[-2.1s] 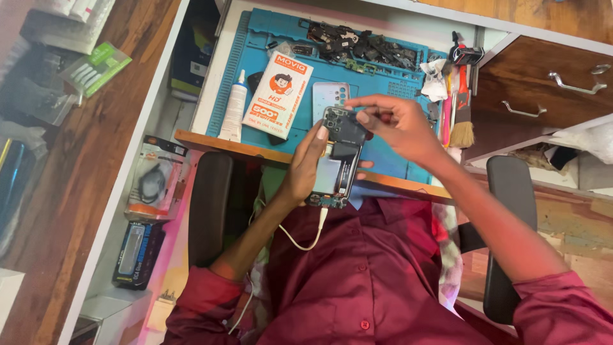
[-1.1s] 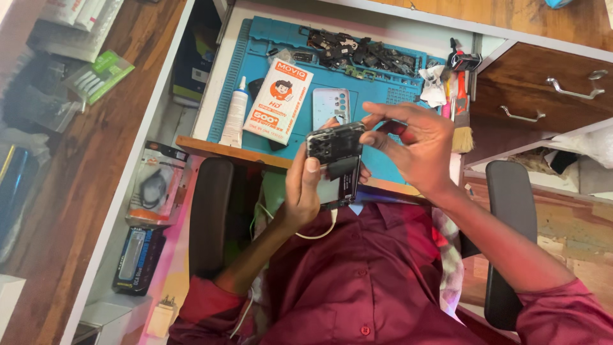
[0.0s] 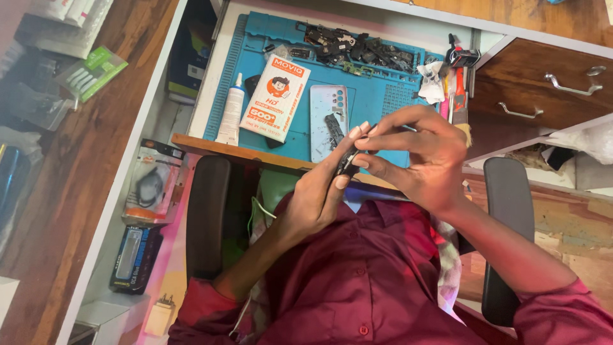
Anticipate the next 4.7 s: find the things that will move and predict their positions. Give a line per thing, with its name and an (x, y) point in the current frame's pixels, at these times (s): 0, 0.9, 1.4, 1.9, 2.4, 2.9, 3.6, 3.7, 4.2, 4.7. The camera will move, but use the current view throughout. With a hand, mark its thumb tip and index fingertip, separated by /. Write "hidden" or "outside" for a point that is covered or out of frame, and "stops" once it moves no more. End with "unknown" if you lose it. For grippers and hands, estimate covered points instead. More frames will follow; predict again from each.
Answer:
opened smartphone with exposed internals: (347, 163) (342, 152) (331, 160) (331, 162) (269, 133) (275, 134) (281, 139) stops
silver precision screwdriver: hidden hidden hidden hidden (427, 106) (420, 135) (337, 89) (338, 89) (344, 91) (341, 95)
left hand: (344, 172)/(353, 130) (338, 159)/(343, 120) (307, 138)/(328, 111) (334, 151)/(335, 122) (254, 112)/(252, 84) (262, 112)/(264, 90) (274, 115)/(279, 101) (275, 115)/(278, 100) (272, 115)/(269, 100) (274, 116)/(270, 100)
right hand: (359, 161)/(365, 141) (347, 158)/(355, 128) (351, 137)/(357, 110) (350, 140)/(342, 114) (413, 114)/(421, 107) (416, 151)/(425, 132) (335, 101)/(332, 69) (335, 101)/(333, 68) (345, 103)/(338, 69) (342, 103)/(336, 71)

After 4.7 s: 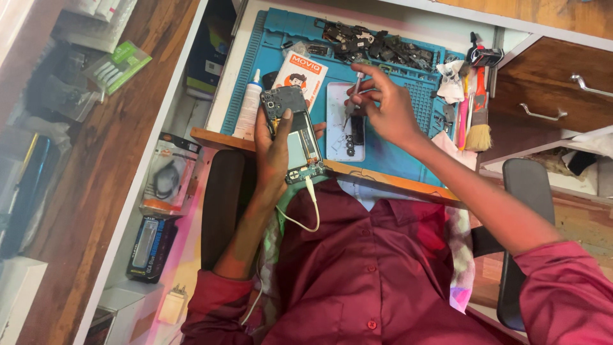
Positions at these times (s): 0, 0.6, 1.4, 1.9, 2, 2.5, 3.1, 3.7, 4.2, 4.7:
opened smartphone with exposed internals: (293, 134) (295, 136) (293, 135) (294, 135) (294, 135) (294, 135) (294, 136) (295, 136) (297, 136) (305, 138)
silver precision screwdriver: (355, 91) (373, 94) (398, 105) (374, 118) (374, 118) (373, 112) (368, 108) (413, 96) (407, 102) (409, 106)
left hand: (288, 110)/(284, 94) (290, 110)/(289, 98) (289, 110)/(288, 96) (292, 109)/(290, 95) (291, 109)/(289, 95) (292, 110)/(289, 96) (292, 111)/(289, 97) (293, 111)/(289, 95) (296, 112)/(295, 97) (304, 115)/(305, 99)
right hand: (356, 99)/(352, 67) (374, 90)/(367, 85) (396, 104)/(400, 100) (366, 128)/(369, 109) (367, 128)/(369, 109) (365, 124)/(374, 94) (360, 120)/(363, 101) (408, 101)/(406, 94) (399, 106)/(400, 98) (406, 112)/(406, 80)

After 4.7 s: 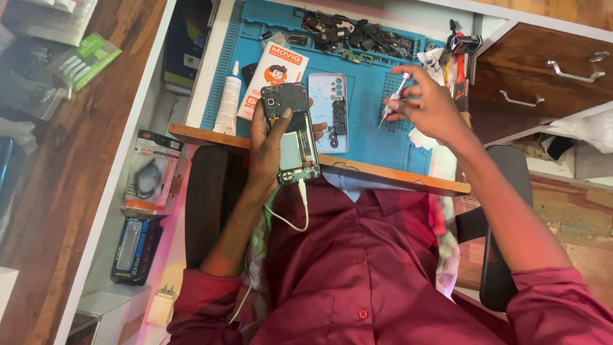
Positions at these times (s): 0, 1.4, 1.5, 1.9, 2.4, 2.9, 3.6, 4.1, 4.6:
opened smartphone with exposed internals: (290, 133) (291, 136) (292, 136) (291, 136) (292, 136) (292, 136) (292, 136) (293, 137) (316, 155)
silver precision screwdriver: (395, 98) (399, 105) (393, 106) (389, 99) (391, 95) (392, 93) (399, 94) (393, 96) (386, 85)
left hand: (288, 109)/(288, 92) (289, 112)/(289, 97) (290, 112)/(289, 97) (290, 112)/(288, 98) (291, 112)/(289, 98) (291, 113)/(289, 98) (290, 113)/(289, 99) (291, 113)/(289, 98) (319, 126)/(322, 111)
right hand: (392, 103)/(391, 71) (400, 112)/(400, 81) (390, 113)/(387, 83) (384, 105)/(384, 73) (386, 100)/(391, 65) (389, 86)/(387, 91) (397, 96)/(409, 60) (390, 97)/(394, 66) (386, 89)/(401, 50)

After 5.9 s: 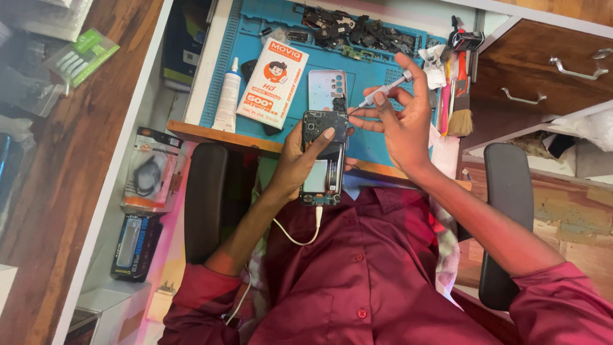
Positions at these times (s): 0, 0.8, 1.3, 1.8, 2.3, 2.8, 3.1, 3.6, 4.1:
silver precision screwdriver: (381, 92) (377, 98) (356, 107) (352, 107) (352, 106) (353, 112) (348, 110) (347, 106) (351, 103)
right hand: (377, 94)/(402, 55) (371, 105)/(394, 65) (376, 114)/(360, 85) (353, 115)/(349, 85) (349, 115)/(349, 85) (362, 111)/(347, 91) (358, 110)/(346, 88) (356, 108)/(345, 78) (353, 106)/(348, 76)

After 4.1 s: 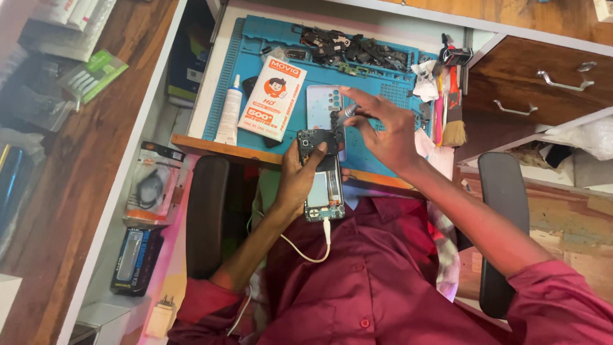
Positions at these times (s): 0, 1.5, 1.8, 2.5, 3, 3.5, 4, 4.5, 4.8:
silver precision screwdriver: (348, 114) (384, 104) (359, 110) (334, 126) (334, 126) (334, 127) (361, 109) (394, 100) (398, 95)
left hand: (326, 143)/(326, 136) (324, 141)/(329, 135) (326, 145)/(328, 133) (332, 150)/(333, 139) (333, 149)/(332, 137) (332, 151)/(332, 138) (329, 149)/(319, 125) (326, 146)/(306, 118) (324, 148)/(300, 115)
right hand: (350, 117)/(344, 88) (379, 108)/(386, 75) (358, 118)/(366, 79) (331, 135)/(339, 92) (329, 136)/(339, 91) (330, 136)/(340, 91) (364, 107)/(357, 92) (392, 89)/(389, 101) (395, 87)/(393, 87)

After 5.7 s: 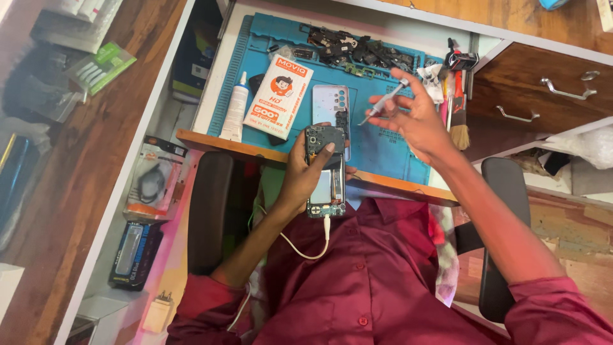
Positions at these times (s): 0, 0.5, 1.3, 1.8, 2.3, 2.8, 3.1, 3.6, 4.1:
silver precision screwdriver: (384, 101) (346, 121) (342, 126) (341, 127) (342, 126) (343, 127) (337, 136) (320, 147) hidden
right hand: (387, 103)/(393, 73) (340, 127)/(355, 89) (333, 135)/(350, 95) (333, 136)/(349, 94) (335, 134)/(350, 93) (333, 136)/(351, 96) (334, 143)/(345, 106) (325, 155)/(316, 133) (328, 152)/(306, 146)

